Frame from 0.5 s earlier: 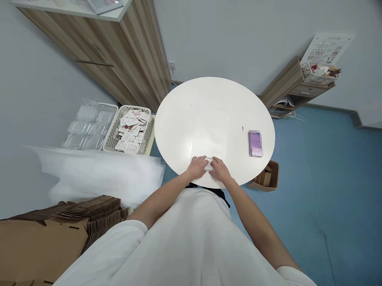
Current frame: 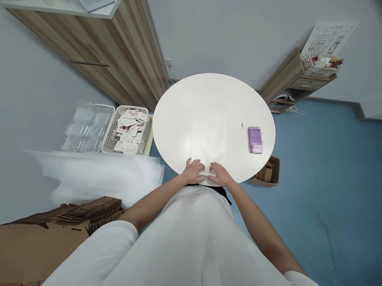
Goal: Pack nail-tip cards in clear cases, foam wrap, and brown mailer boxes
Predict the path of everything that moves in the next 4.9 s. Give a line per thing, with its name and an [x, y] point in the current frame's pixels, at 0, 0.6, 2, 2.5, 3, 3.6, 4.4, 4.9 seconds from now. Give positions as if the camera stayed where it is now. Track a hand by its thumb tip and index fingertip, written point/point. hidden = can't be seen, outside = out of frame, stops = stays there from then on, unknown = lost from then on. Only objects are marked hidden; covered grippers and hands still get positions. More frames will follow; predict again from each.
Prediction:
white foam-wrapped case: [207, 169] [206, 161] [206, 161] [206, 160] [205, 157] [205, 160] [204, 156] [208, 156]
left hand: [204, 177]/[205, 171] [195, 157]/[197, 156] [201, 169]/[205, 159] [201, 162]/[201, 161] [190, 155]/[189, 156] [201, 168]/[205, 158] [194, 154]/[191, 156] [192, 156]/[194, 149]
right hand: [209, 177]/[210, 172] [215, 158]/[213, 156] [210, 170]/[209, 162] [212, 162]/[212, 162] [221, 155]/[221, 154] [209, 169]/[207, 158] [215, 153]/[215, 154] [225, 157]/[231, 152]

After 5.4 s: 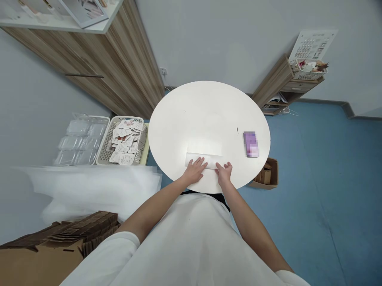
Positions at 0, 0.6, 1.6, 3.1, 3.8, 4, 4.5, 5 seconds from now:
left hand: [202, 175]/[208, 164] [207, 180]/[210, 164] [198, 175]/[192, 163] [206, 173]/[209, 168] [206, 169]/[208, 156] [207, 170]/[205, 152] [201, 171]/[203, 165] [199, 161]/[199, 155]
right hand: [218, 164]/[230, 161] [212, 155]/[214, 154] [206, 166]/[204, 157] [208, 161]/[207, 157] [207, 171]/[205, 156] [208, 171]/[204, 157] [208, 172]/[204, 166] [210, 156]/[210, 151]

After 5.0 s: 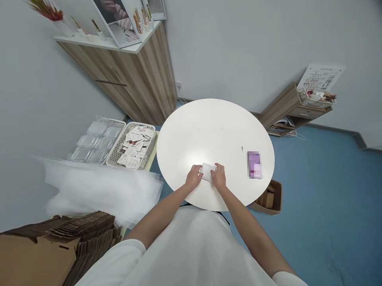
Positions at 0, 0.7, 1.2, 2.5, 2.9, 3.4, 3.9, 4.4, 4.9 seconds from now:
white foam-wrapped case: [207, 172] [208, 172] [201, 168] [169, 146] stops
brown cardboard mailer box: [35, 260] [35, 260] [35, 260] [35, 260] [35, 260] [35, 260] [33, 273] [34, 270] outside
left hand: [202, 175]/[202, 169] [199, 178]/[197, 173] [195, 170]/[193, 167] [165, 156]/[161, 149] [167, 179]/[168, 173] [104, 232]/[102, 219] outside outside outside
right hand: [213, 172]/[213, 166] [213, 184]/[215, 173] [206, 173]/[208, 167] [179, 156]/[183, 147] [186, 165]/[184, 165] [138, 196]/[137, 194] [62, 256]/[40, 253] [57, 236]/[60, 233] outside/[17, 262]

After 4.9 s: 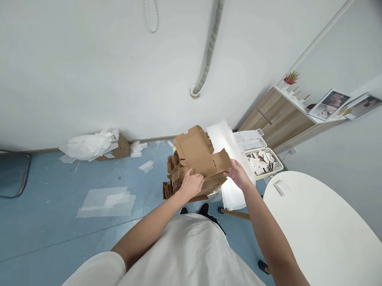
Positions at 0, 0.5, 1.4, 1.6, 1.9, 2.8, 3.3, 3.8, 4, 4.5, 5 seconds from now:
brown cardboard mailer box: [200, 156] [198, 155] [207, 164] [214, 165] [241, 178] [327, 258] [311, 252] [309, 253] [308, 252] [306, 250] [309, 249]
left hand: [203, 180]/[203, 182] [201, 178]/[200, 180] [212, 190]/[211, 180] [206, 177]/[201, 162] [221, 178]/[213, 163] [308, 238]/[304, 234] [293, 227]/[291, 226] [292, 243]/[299, 239] [285, 242]/[290, 245] [289, 240]/[293, 246] [292, 244]/[313, 239]
right hand: [232, 161]/[228, 161] [207, 188]/[206, 180] [229, 174]/[227, 167] [240, 176]/[238, 168] [273, 195]/[269, 189] outside outside outside outside [335, 271]/[328, 263] [333, 276]/[324, 267]

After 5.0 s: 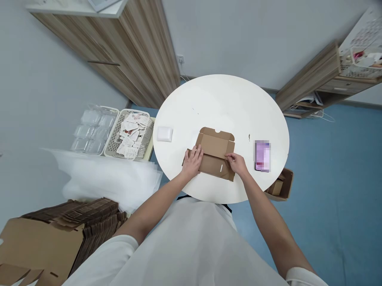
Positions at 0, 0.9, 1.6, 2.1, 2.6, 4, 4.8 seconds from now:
brown cardboard mailer box: [213, 155] [209, 162] [207, 162] stops
left hand: [199, 171]/[204, 151] [192, 178]/[193, 160] [186, 176]/[189, 169] [188, 174]/[190, 170] [189, 173]/[186, 168] [191, 186]/[192, 160] [194, 188]/[193, 161]
right hand: [229, 157]/[224, 156] [213, 184]/[215, 163] [212, 185]/[214, 164] [210, 188]/[211, 164] [206, 192]/[211, 166] [220, 180]/[237, 170] [216, 176]/[218, 175]

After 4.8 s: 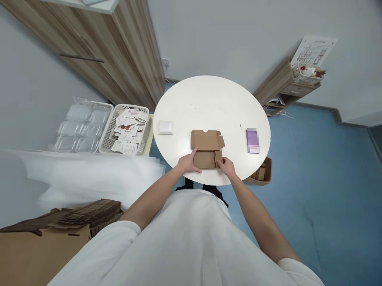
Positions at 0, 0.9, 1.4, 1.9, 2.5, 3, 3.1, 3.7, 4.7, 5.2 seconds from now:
white foam-wrapped case: [166, 127] [166, 127] [166, 127] [166, 127] [166, 127] [166, 127] [166, 127] [172, 132] [220, 146] [218, 148]
brown cardboard mailer box: [206, 151] [212, 148] [215, 143] [215, 140] [219, 138] stops
left hand: [201, 173]/[196, 150] [202, 163]/[203, 154] [205, 156]/[203, 148] [207, 153]/[206, 147] [193, 153]/[190, 149] [161, 131]/[157, 127] [162, 129]/[159, 125] [169, 138]/[166, 130] [214, 151]/[214, 144] [213, 155]/[214, 154]
right hand: [218, 161]/[219, 161] [226, 160]/[226, 155] [230, 155]/[228, 152] [230, 152]/[228, 150] [224, 145]/[223, 142] [179, 136]/[181, 131] [175, 134]/[178, 126] [177, 138]/[179, 130] [224, 154]/[223, 146] [222, 155]/[218, 149]

